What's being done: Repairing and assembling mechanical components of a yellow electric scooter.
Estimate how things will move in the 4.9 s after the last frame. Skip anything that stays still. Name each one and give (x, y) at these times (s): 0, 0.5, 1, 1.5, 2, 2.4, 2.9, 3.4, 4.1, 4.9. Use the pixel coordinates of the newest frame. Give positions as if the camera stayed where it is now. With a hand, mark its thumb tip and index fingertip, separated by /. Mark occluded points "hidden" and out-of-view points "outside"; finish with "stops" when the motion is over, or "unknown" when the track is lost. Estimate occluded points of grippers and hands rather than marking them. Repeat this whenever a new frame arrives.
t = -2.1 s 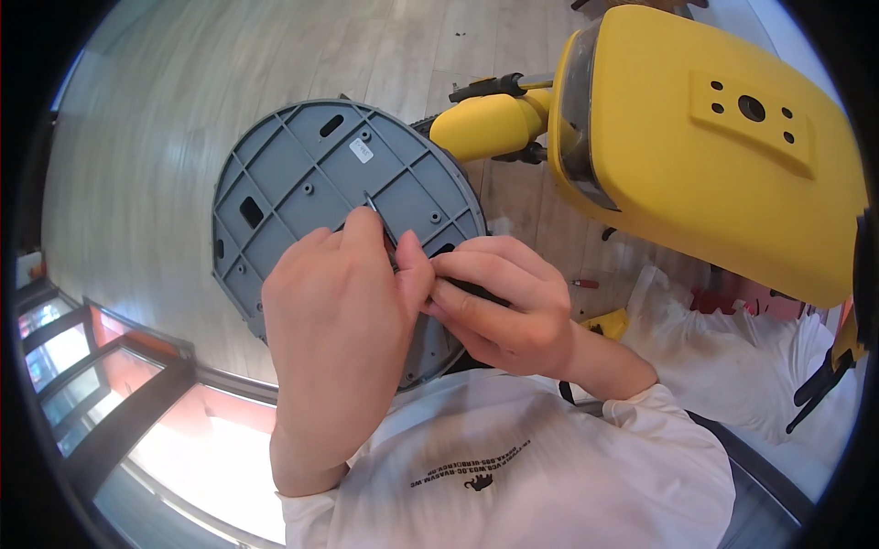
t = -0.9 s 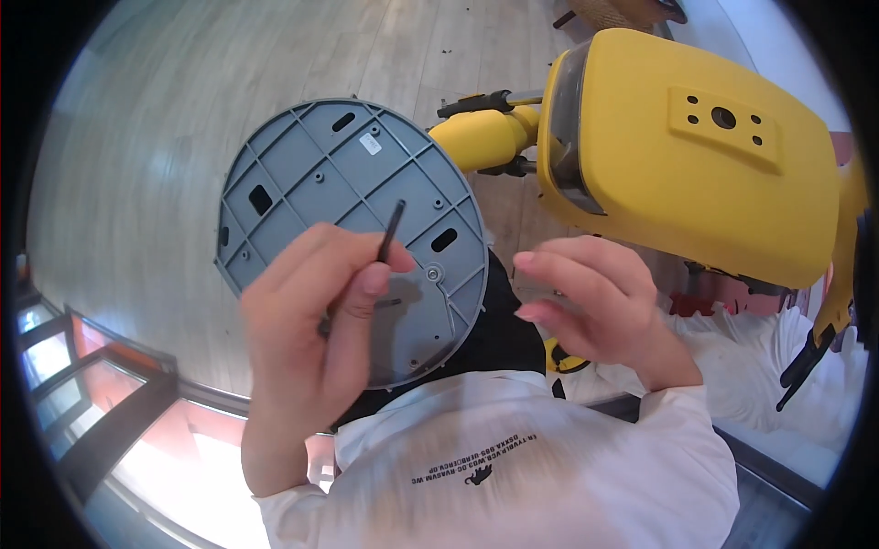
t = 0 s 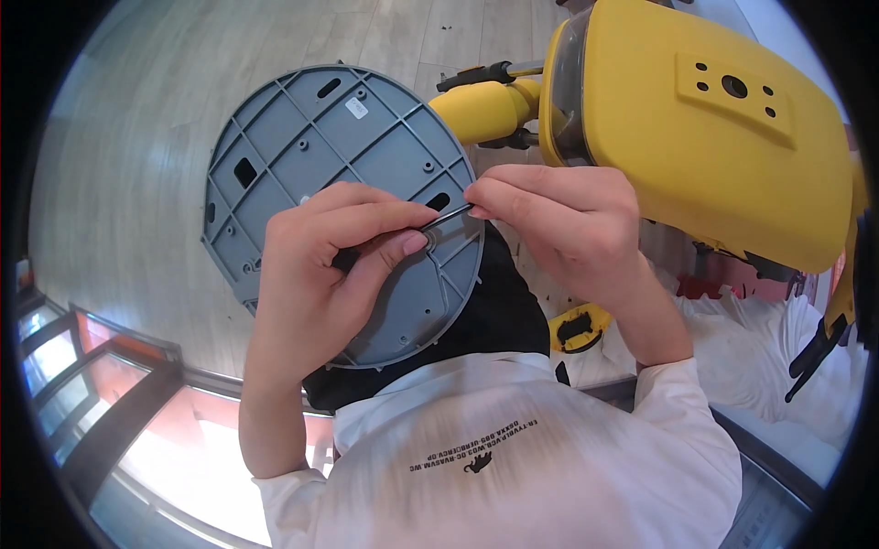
grey plastic seat storage bucket: (343, 206) (343, 206) (343, 206) (343, 206) (354, 222) (331, 206) (168, 326) (194, 438) (191, 355) (207, 248)
black hex key: (446, 217) (449, 222) (440, 219) (441, 290) hidden hidden hidden hidden hidden hidden
left hand: (410, 244)/(425, 220) (401, 246)/(423, 224) (420, 251)/(413, 233) (401, 252)/(408, 233) (357, 255)/(367, 233) (368, 300)/(350, 228) (207, 468)/(125, 429) (227, 433)/(190, 404) (336, 260)/(343, 252) (302, 170)/(313, 182)
right hand: (499, 210)/(484, 193) (506, 223)/(487, 196) (508, 226)/(479, 194) (479, 325)/(490, 317) (451, 339)/(451, 311) (441, 285)/(443, 258) (300, 360)/(285, 346) (420, 158)/(419, 155) (484, 257)/(489, 262) (418, 261)/(432, 281)

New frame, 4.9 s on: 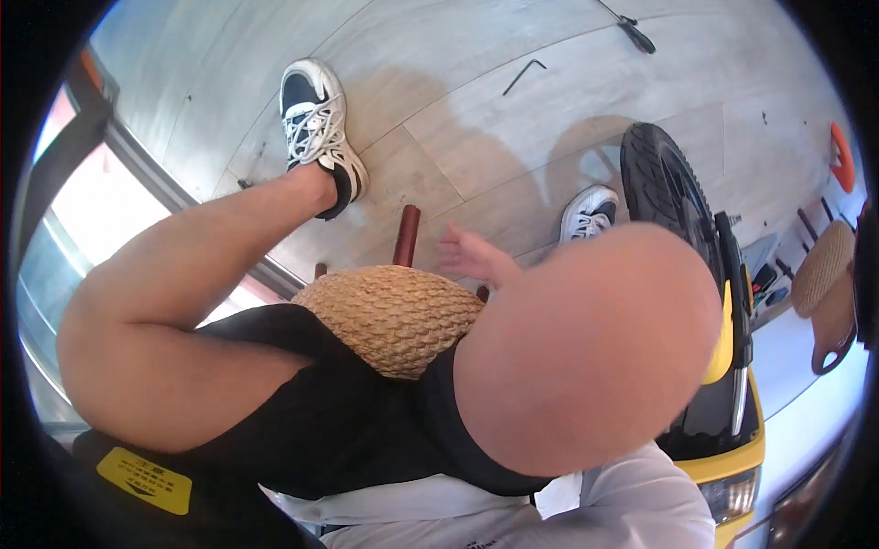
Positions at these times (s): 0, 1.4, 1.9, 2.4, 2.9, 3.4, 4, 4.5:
grey plastic seat storage bucket: (172, 501) hidden (115, 195) (139, 159) outside outside outside outside
black hex key: (522, 74) (522, 74) hidden hidden hidden outside outside outside
left hand: (536, 282)/(507, 278) (718, 335)/(664, 275) unknown
right hand: (448, 223)/(439, 242) (438, 125)/(467, 94) (423, 171)/(425, 161) (459, 263)/(463, 260) (530, 314)/(532, 306) outside outside outside

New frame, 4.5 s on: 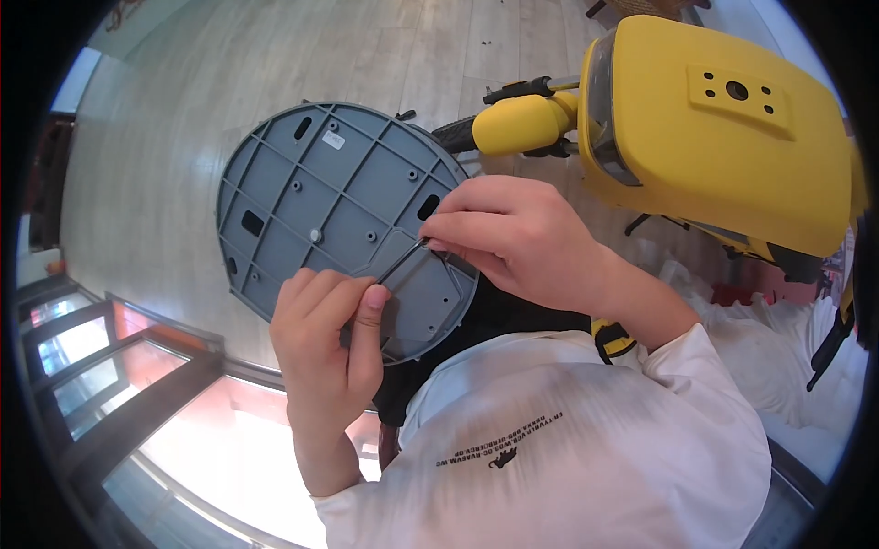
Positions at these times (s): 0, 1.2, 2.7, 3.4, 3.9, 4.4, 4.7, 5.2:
black hex key: (401, 262) (408, 233) (460, 171) (460, 158) (462, 165) (447, 162) (440, 190) (430, 233)
left hand: (375, 283)/(369, 297) (365, 223)/(361, 213) (391, 184)/(401, 153) (369, 184)/(386, 153) (380, 193)/(401, 158) (374, 190)/(380, 161) (414, 283)/(406, 272) (408, 228)/(409, 216)
right hand: (442, 249)/(437, 233) (468, 255)/(447, 246) (515, 224)/(468, 216) (486, 213)/(475, 209) (534, 243)/(490, 218) (491, 231)/(468, 217) (474, 273)/(473, 247) (444, 243)/(441, 224)

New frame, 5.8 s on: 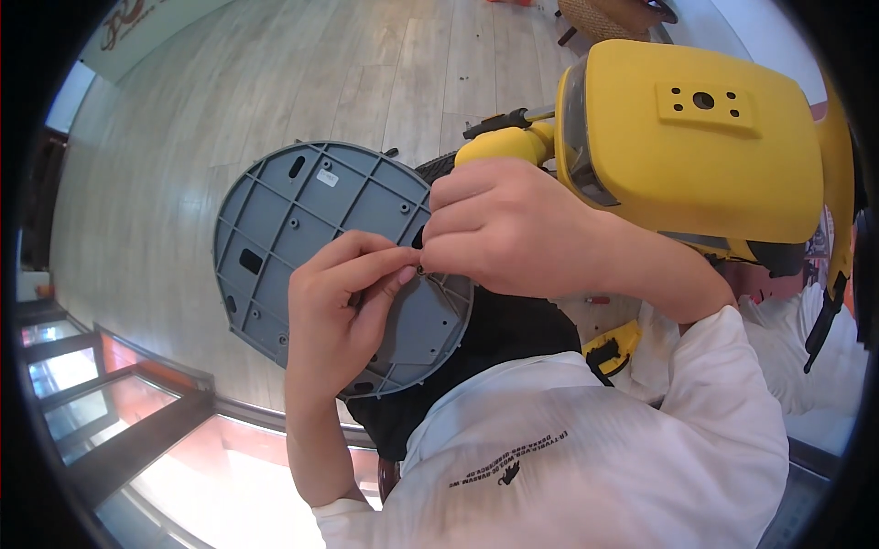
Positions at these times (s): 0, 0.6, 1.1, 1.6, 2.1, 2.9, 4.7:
left hand: (405, 271)/(410, 253) (407, 294)/(408, 271) (398, 287)/(404, 272) (399, 292)/(411, 273) (400, 298)/(416, 280) (400, 280)/(410, 253) (411, 306)/(411, 289)
right hand: (447, 269)/(454, 257) (453, 304)/(460, 292) (441, 287)/(458, 267) (436, 300)/(462, 287) (431, 299)/(461, 293) (464, 267)/(445, 257) (458, 297)/(453, 278)

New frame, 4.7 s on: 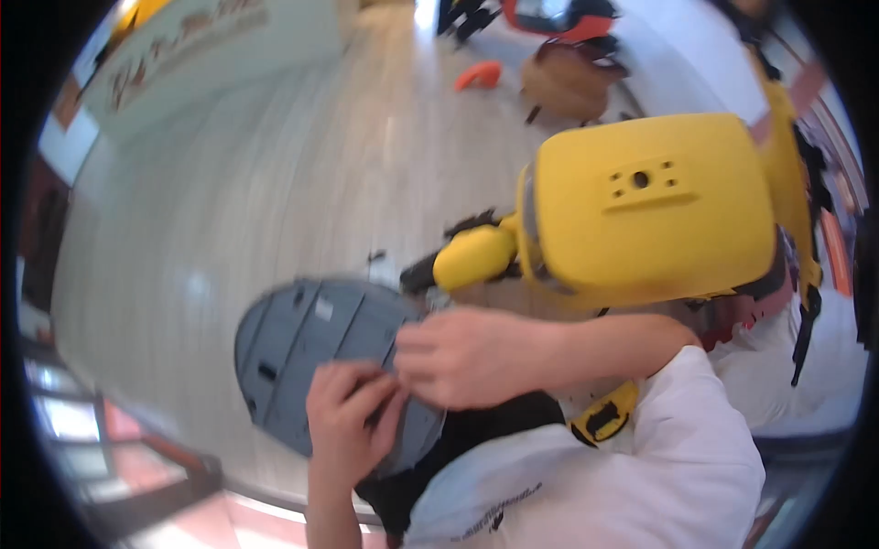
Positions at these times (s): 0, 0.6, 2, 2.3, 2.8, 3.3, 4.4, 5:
left hand: (395, 405)/(392, 393) (448, 440)/(396, 402) (381, 400)/(373, 385) (386, 402)/(375, 380) (386, 396)/(376, 377) (384, 387)/(379, 376) (392, 388)/(397, 376) (383, 390)/(391, 374)
right hand: (432, 396)/(426, 381) (438, 376)/(415, 368) (412, 388)/(414, 376) (412, 402)/(411, 387) (407, 395)/(411, 387) (409, 384)/(382, 365) (487, 393)/(462, 383) (474, 368)/(456, 363)

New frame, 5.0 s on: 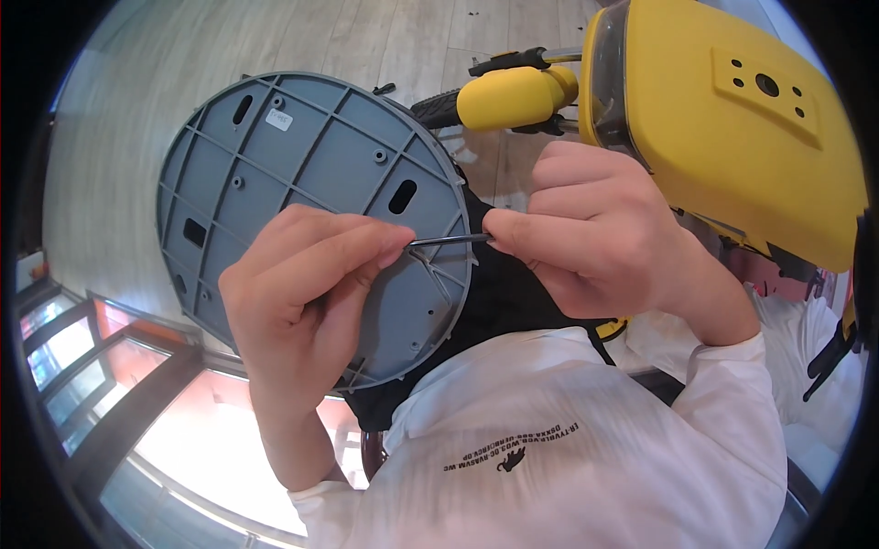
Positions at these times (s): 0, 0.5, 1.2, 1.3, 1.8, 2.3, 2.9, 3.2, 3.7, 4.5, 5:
black hex key: (449, 240) (395, 296) (418, 222) (413, 230) (387, 267) (364, 300) (368, 267) (389, 281) (382, 257) (356, 274) (343, 283)
left hand: (377, 255)/(395, 230) (349, 321)/(318, 276) (364, 250)/(371, 213) (376, 260)/(381, 222) (373, 304)/(376, 278) (332, 346)/(340, 336) (301, 316)/(310, 290) (353, 319)/(359, 301) (316, 326)/(336, 269) (337, 338)/(350, 312) (360, 302)/(322, 286)
right hand: (521, 238)/(501, 226) (446, 270)/(434, 254) (425, 246)/(416, 241) (429, 246)/(420, 242) (452, 231)/(424, 227) (418, 268)/(396, 251) (440, 250)/(421, 229) (423, 257)/(418, 229) (430, 255)/(423, 232) (397, 307)/(387, 289) (362, 293)/(370, 270)

